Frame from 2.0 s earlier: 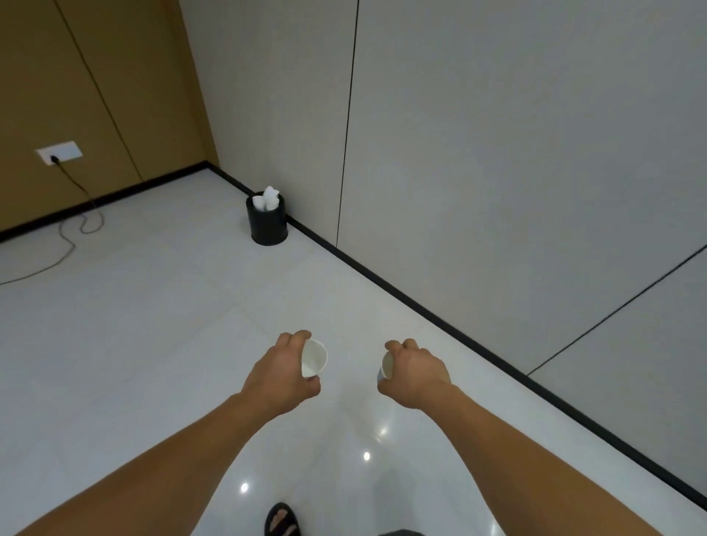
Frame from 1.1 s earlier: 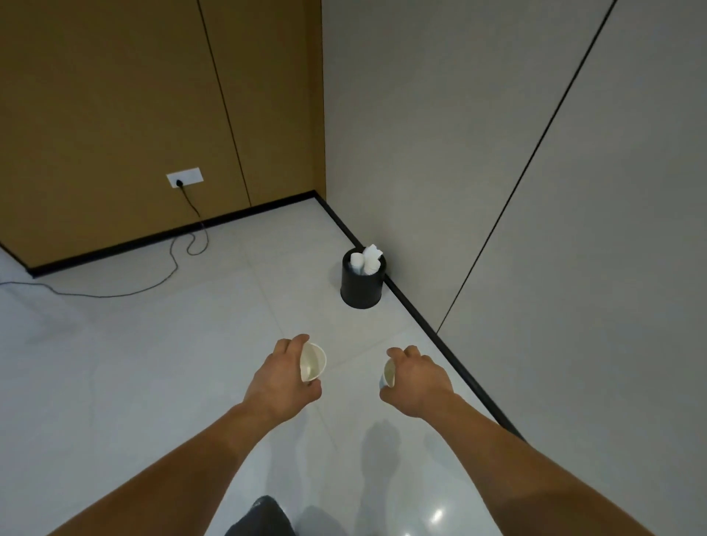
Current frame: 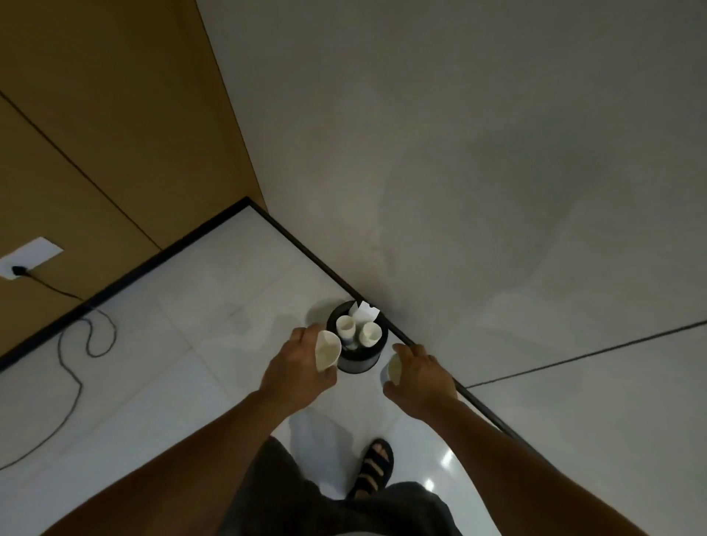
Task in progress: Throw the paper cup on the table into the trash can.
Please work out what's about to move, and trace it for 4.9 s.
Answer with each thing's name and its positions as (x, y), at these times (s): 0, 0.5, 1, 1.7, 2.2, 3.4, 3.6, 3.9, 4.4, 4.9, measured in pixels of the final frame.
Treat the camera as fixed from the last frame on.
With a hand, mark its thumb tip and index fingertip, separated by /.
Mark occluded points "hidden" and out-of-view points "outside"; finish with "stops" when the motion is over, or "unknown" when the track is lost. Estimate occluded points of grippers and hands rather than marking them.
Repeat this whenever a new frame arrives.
white paper cup: (327, 349) (330, 293) (351, 320) (347, 314) hidden hidden hidden hidden hidden hidden
white paper cup: (394, 369) (368, 318) (373, 327) (370, 330) (370, 330) hidden hidden hidden hidden hidden
left hand: (339, 367)/(321, 324) (330, 304)/(333, 279) (348, 330)/(354, 311) (346, 331)/(348, 301) (345, 298)/(358, 268) outside outside unknown
right hand: (382, 384)/(395, 345) (356, 320)/(377, 304) (364, 328)/(382, 317) (359, 331)/(382, 317) (357, 313)/(394, 305) outside unknown

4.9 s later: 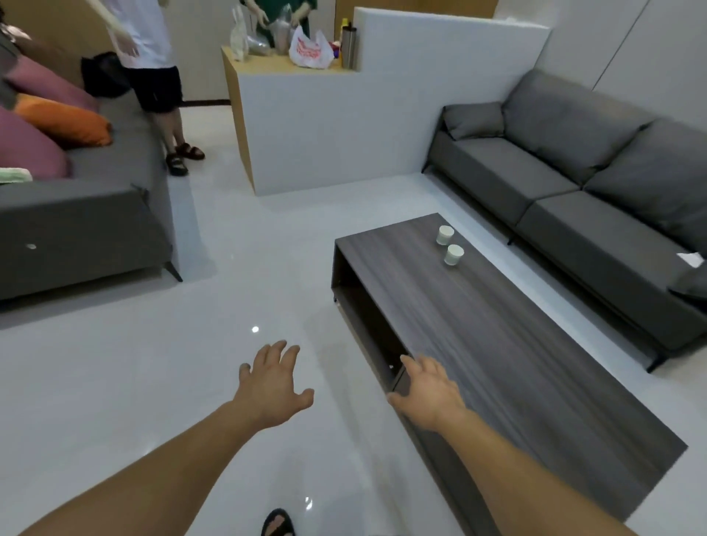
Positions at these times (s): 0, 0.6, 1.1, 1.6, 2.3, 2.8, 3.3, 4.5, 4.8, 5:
white paper cup: (453, 255) (453, 255) (453, 255) (453, 255) (440, 244) (407, 228) (370, 210) (74, 321) outside outside
white paper cup: (444, 234) (444, 234) (444, 234) (444, 234) (444, 234) (444, 233) (388, 225) (105, 295) (31, 397) outside
left hand: (313, 385)/(294, 341) (355, 244)/(343, 221) (351, 202)/(347, 186) (409, 198)/(409, 188) (428, 234)/(432, 226) (409, 229)/(410, 219) (374, 213)/(367, 199) (105, 309)/(28, 325) (35, 442)/outside outside
right hand: (389, 391)/(406, 351) (402, 256)/(415, 242) (391, 224)/(405, 218) (431, 222)/(444, 222) (438, 237)/(450, 241) (436, 228)/(450, 220) (388, 219)/(391, 212) (119, 286)/(72, 284) (55, 382)/outside outside

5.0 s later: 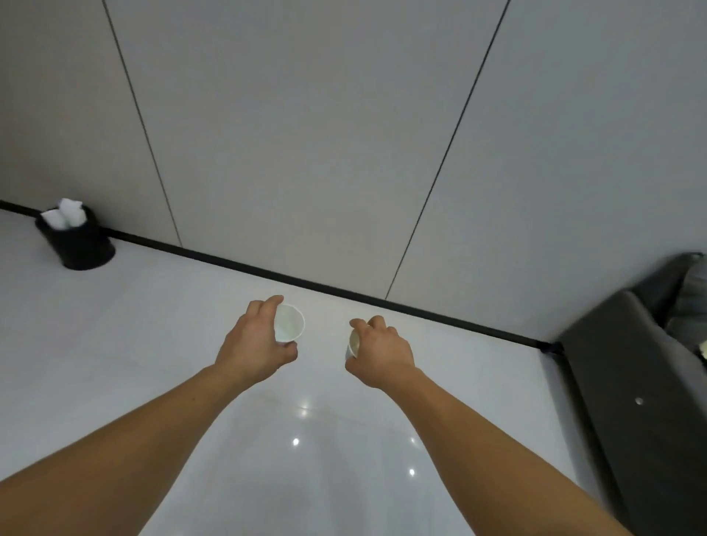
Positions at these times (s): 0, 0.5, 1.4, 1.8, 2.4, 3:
white paper cup: (287, 324) (120, 259) outside outside outside (47, 202)
white paper cup: (353, 344) (196, 268) (22, 175) outside (5, 142) (74, 210)
left hand: (295, 343)/(278, 295) (129, 271)/(102, 237) outside outside outside (49, 206)/(50, 195)
right hand: (353, 357)/(353, 321) (187, 272)/(187, 245) (4, 173)/(8, 155) outside outside/(2, 131) (62, 207)/(76, 199)

